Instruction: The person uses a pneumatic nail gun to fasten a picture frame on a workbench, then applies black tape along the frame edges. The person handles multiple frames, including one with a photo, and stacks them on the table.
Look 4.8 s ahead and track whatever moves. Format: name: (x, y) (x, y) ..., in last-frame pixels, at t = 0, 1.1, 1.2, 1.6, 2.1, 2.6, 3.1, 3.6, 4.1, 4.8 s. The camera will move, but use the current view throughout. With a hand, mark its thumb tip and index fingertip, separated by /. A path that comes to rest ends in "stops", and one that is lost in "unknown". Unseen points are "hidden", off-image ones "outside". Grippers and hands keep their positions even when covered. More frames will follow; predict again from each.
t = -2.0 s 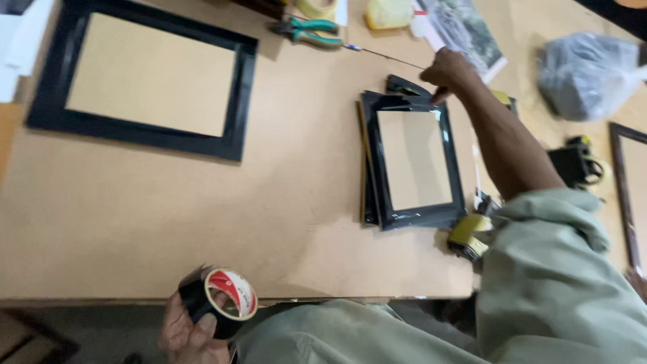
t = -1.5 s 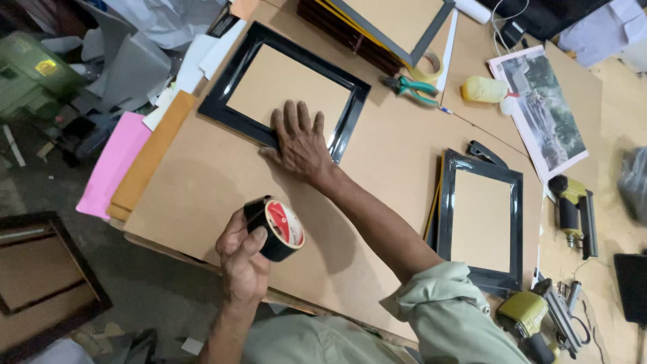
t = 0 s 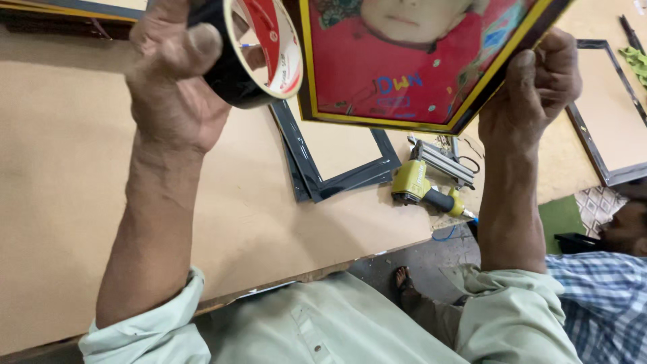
roll of black tape: (248, 49) (300, 211) (306, 223) (279, 274) (143, 237) (31, 290) outside outside (133, 330) outside
black-taped picture frame with child photo: (414, 45) (349, 128) (348, 135) (341, 145) (318, 209) stops
gray-backed picture frame with yellow trim: (76, 5) (76, 5) (76, 5) (76, 5) (76, 5) outside (155, 156) (177, 271) (179, 261) (179, 261)
left hand: (214, 47)/outside (277, 230)/(291, 180) (283, 243)/(291, 202) (247, 274)/(267, 240) (85, 240)/(132, 207) outside/(33, 257) outside outside (132, 338)/(144, 298) outside/(260, 358)
right hand: (526, 58)/(526, 42) (398, 117)/(383, 112) (396, 123)/(383, 115) (389, 131)/(373, 120) (191, 89)/(172, 35) outside (217, 184)/(218, 178) outside/(168, 334) outside/(165, 352) outside

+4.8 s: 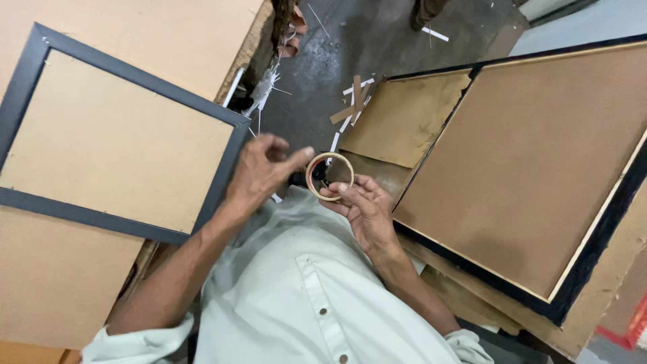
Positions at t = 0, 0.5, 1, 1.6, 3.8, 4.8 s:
roll of black tape: (330, 177) (345, 160) (316, 162) (304, 155) (270, 140) (265, 157)
left hand: (303, 149)/(287, 150) (331, 168)/(328, 149) (294, 144)/(296, 148) (50, 37)/(38, 47) outside (246, 146)/(241, 143)
right hand: (344, 187)/(343, 176) (352, 187)/(360, 162) (325, 184)/(330, 158) (312, 169)/(312, 146) (285, 155)/(247, 119) (275, 179)/(215, 122)

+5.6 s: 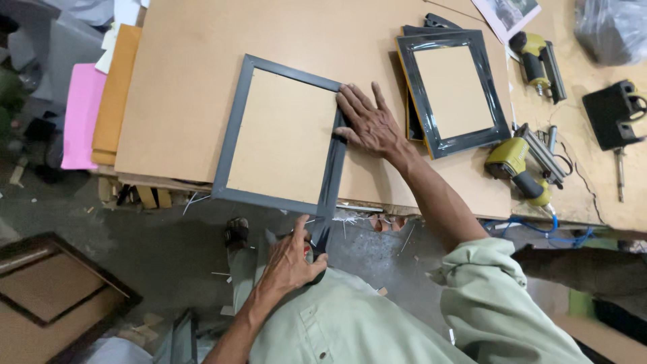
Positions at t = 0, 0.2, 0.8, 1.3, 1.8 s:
roll of black tape: (314, 259) (313, 264) (292, 265) stops
yellow pneumatic nail gun with blue hose: (521, 167) (521, 167) (521, 167) (514, 165) (539, 163)
left hand: (325, 258)/(303, 213) (325, 260)/(304, 215) (304, 260)/(284, 221) (300, 253)/(293, 227) (293, 257)/(289, 234)
right hand: (334, 131)/(339, 93) (334, 128)/(340, 90) (333, 236)/(331, 201) (508, 198)/(521, 164) (532, 189)/(566, 161)

